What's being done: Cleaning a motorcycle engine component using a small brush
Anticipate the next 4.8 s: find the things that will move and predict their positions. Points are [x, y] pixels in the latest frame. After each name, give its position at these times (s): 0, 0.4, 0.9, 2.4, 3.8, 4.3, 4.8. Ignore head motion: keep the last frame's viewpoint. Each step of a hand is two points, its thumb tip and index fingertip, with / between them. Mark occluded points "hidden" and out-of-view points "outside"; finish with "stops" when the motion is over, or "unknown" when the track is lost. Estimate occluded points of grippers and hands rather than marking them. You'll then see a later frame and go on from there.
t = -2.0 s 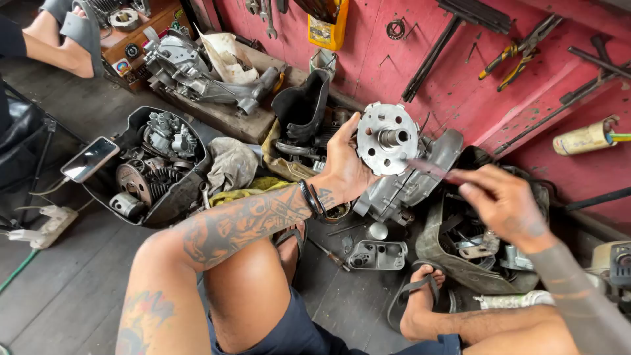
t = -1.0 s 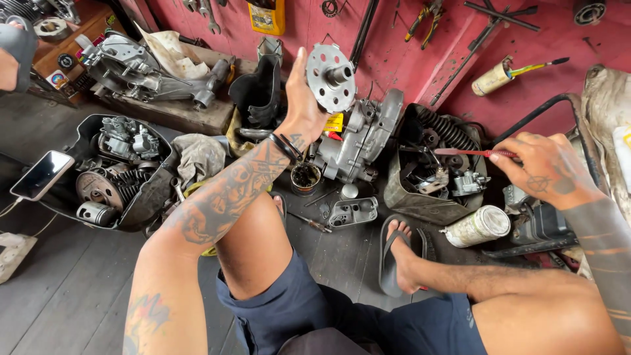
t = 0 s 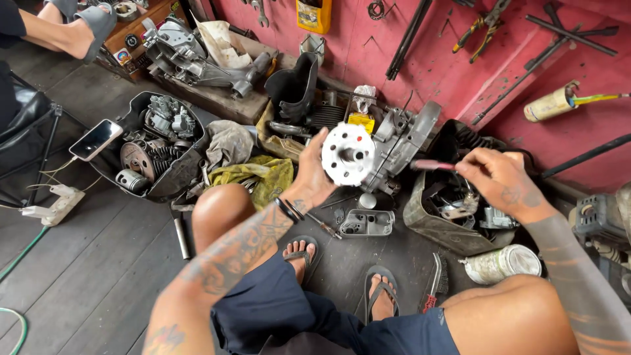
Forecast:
round perforated metal plate with central shaft: [348, 155] [354, 168] [337, 161] [346, 153] [346, 158] [347, 157] [352, 157]
small pink-red brush: [450, 167] [382, 187] [377, 172] [384, 161] [387, 160] [368, 173] [370, 174]
left hand: [325, 129]/[353, 135] [337, 145]/[356, 154] [317, 140]/[338, 146] [323, 140]/[342, 144] [326, 138]/[346, 145] [331, 135]/[352, 141] [333, 136]/[352, 143]
right hand: [460, 166]/[465, 173] [388, 188]/[398, 190] [383, 171]/[394, 172] [390, 160]/[401, 162] [394, 160]/[404, 163] [372, 171]/[384, 173] [373, 172]/[385, 174]

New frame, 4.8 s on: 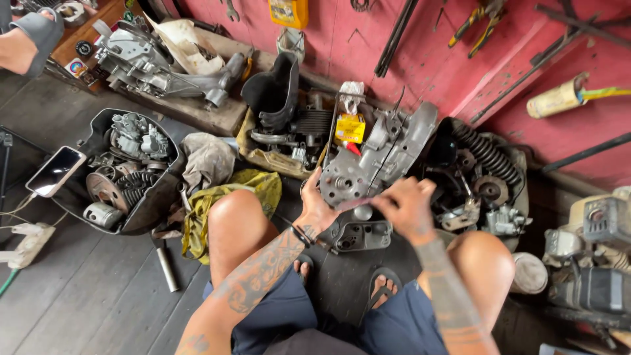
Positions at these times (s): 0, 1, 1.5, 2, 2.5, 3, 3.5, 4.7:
small pink-red brush: [366, 201] [377, 193] [361, 204] [383, 185] [369, 192] [358, 205] [379, 189] [371, 199]
left hand: [321, 163]/[343, 167] [315, 168]/[337, 170] [312, 167]/[335, 169] [314, 163]/[338, 166] [313, 166]/[335, 171] [313, 167]/[336, 171] [310, 169]/[331, 174] [317, 167]/[338, 171]
right hand: [369, 200]/[382, 201] [376, 192]/[389, 195] [367, 203]/[380, 203] [390, 184]/[403, 185] [376, 191]/[387, 194] [363, 205]/[375, 203] [384, 187]/[396, 190] [373, 198]/[386, 200]

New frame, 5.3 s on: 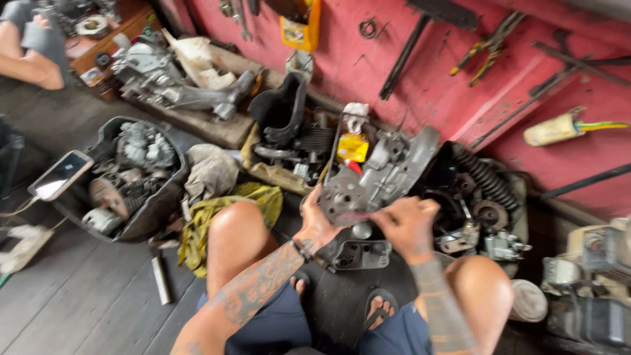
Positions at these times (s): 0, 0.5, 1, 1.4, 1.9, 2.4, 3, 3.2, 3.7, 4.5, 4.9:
small pink-red brush: [367, 216] [393, 197] [360, 217] [390, 199] [359, 219] [379, 209] [379, 210] [395, 201] [368, 220] [388, 211] [368, 223]
right hand: [370, 216]/[384, 218] [399, 199]/[411, 202] [367, 215]/[380, 217] [395, 199]/[407, 202] [365, 216]/[377, 217] [382, 206]/[394, 210] [383, 208]/[395, 211] [399, 200]/[410, 204] [374, 217]/[386, 220] [392, 209]/[404, 211] [374, 220]/[386, 221]

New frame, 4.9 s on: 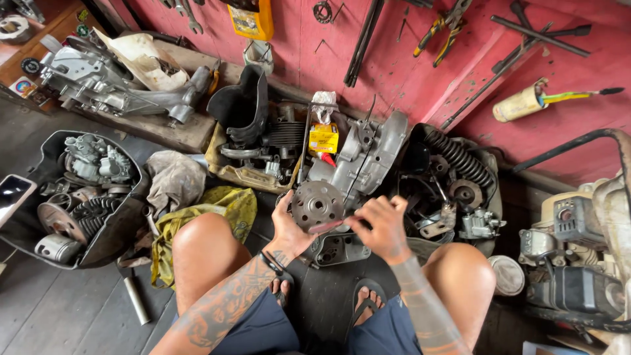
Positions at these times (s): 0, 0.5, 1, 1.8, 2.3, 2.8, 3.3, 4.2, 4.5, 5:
small pink-red brush: [339, 223] [365, 204] [362, 198] [367, 196] [357, 200] [352, 205] [330, 221] [330, 222] [341, 216] [336, 221]
left hand: [292, 191]/[312, 193] [297, 188]/[318, 188] [295, 183]/[318, 183] [281, 184]/[303, 184] [283, 187]/[308, 187] stops
right hand: [345, 220]/[358, 219] [369, 202]/[381, 201] [366, 196]/[378, 197] [371, 195]/[381, 197] [358, 198]/[369, 197] [354, 203]/[366, 204] [333, 217]/[347, 216] [334, 220]/[348, 218] [344, 215]/[357, 214] [341, 218]/[355, 217]

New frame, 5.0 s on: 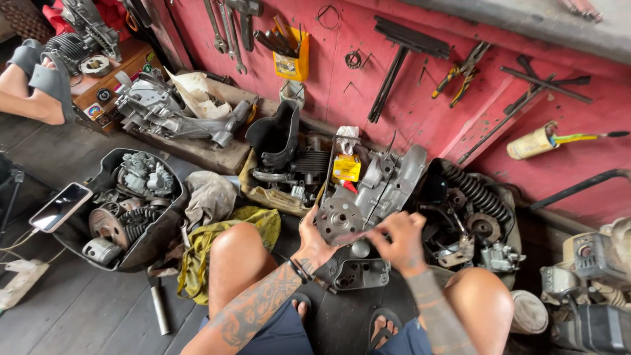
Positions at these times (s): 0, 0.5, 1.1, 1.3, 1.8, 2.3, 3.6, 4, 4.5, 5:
small pink-red brush: [361, 235] [387, 216] [385, 217] [369, 227] [361, 237] [387, 216] [360, 239] [382, 221] [365, 233] [389, 219]
right hand: [366, 232]/[378, 232] [391, 215]/[403, 216] [389, 216]/[401, 217] [373, 225]/[384, 228] [367, 236]/[380, 235] [391, 215]/[403, 218] [364, 237]/[376, 237] [386, 220]/[397, 222] [370, 232]/[382, 232] [392, 219]/[404, 222]

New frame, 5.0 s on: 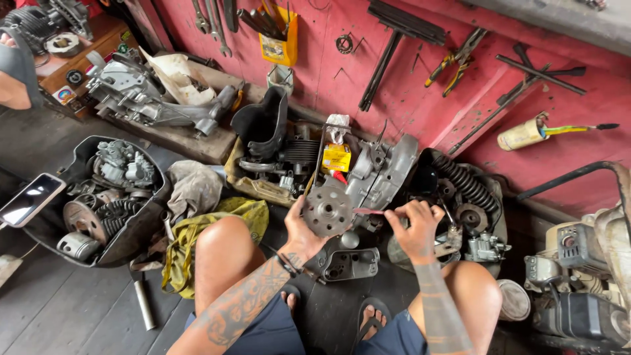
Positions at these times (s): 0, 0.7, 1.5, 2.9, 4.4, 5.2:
small pink-red brush: [382, 213] [357, 223] [349, 234] [373, 213] [367, 217] [376, 210]
right hand: [385, 213]/[397, 216] [364, 221]/[375, 224] [353, 232]/[366, 231] [377, 212]/[389, 214] [371, 214]/[383, 217] [380, 208]/[392, 210]

